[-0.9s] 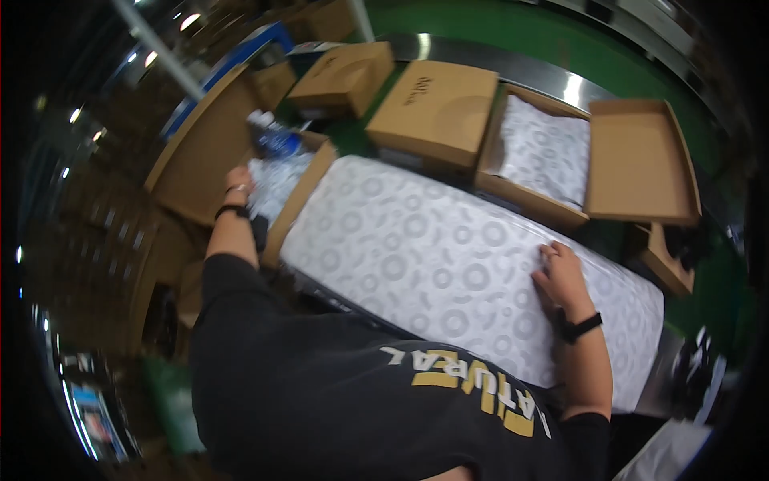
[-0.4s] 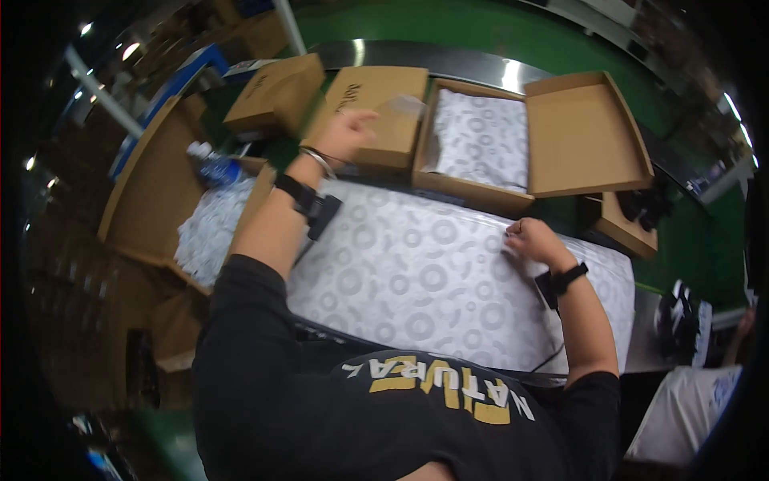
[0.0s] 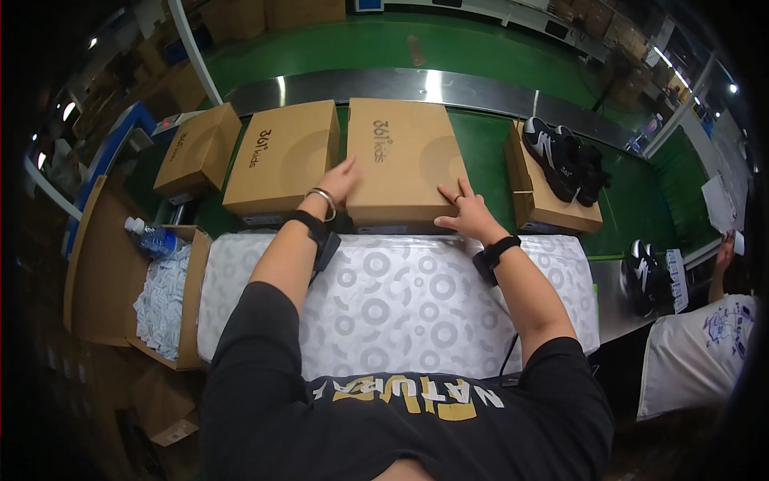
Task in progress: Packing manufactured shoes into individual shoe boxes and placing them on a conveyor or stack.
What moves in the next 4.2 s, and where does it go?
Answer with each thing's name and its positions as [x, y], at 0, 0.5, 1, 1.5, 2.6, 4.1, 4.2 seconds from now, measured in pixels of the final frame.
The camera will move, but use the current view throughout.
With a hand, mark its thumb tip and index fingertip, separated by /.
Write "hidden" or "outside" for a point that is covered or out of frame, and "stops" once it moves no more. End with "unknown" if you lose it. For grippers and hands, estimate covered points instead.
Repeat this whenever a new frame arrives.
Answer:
brown cardboard shoe box: [402, 162] [386, 145] [358, 132] stops
brown cardboard shoe box: [548, 192] [529, 179] [415, 173] stops
black and white sneaker: [550, 156] [523, 143] [492, 139] [484, 154] [370, 301] hidden hidden
black and white sneaker: [583, 165] [562, 153] [530, 145] [526, 149] [488, 162] [502, 214] [497, 232]
patterned white tissue sheet: [399, 301] [399, 301] [399, 301] [399, 301] [340, 290] [436, 278] [436, 282]
left hand: [355, 163]/[345, 152] [375, 197]/[367, 162] [485, 126]/[479, 102] [484, 116]/[477, 114] [220, 328]/[220, 328] [433, 263]/[432, 238] [444, 253]/[441, 234]
right hand: [444, 226]/[452, 187] [495, 189]/[520, 212] [528, 129]/[528, 123] [520, 127]/[523, 125] [399, 258]/[400, 229] [511, 230]/[521, 189] [530, 261]/[541, 214]

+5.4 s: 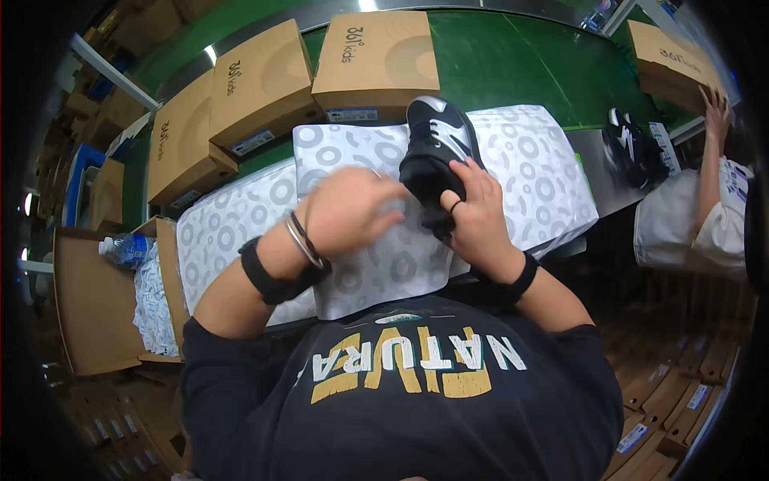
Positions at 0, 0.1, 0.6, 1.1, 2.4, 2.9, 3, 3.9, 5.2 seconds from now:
brown cardboard shoe box: [376, 65] [376, 65] [376, 65] [376, 65] [376, 65] [376, 65] [376, 65] [359, 64] [339, 80]
black and white sneaker: [437, 159] [441, 144] [459, 185] [412, 198] [406, 217] hidden hidden hidden hidden
patterned white tissue sheet: [379, 234] [382, 221] [381, 220] [362, 218] [355, 229] [367, 209] [356, 206] [365, 200] [336, 70]
left hand: [390, 225]/[404, 197] [369, 198]/[376, 164] [370, 203]/[376, 163] [365, 189]/[367, 153] [370, 169]/[354, 111] [278, 134]/[279, 131] [278, 97]/[284, 116] [320, 115]/[320, 122] [250, 145]/[250, 138]
right hand: [445, 216]/[448, 201] [453, 194]/[457, 180] [476, 216]/[493, 207] [420, 274]/[416, 267] [490, 179]/[488, 175] [439, 74]/[457, 38] [404, 85]/[411, 48] [465, 77]/[452, 92] [424, 189]/[402, 139]

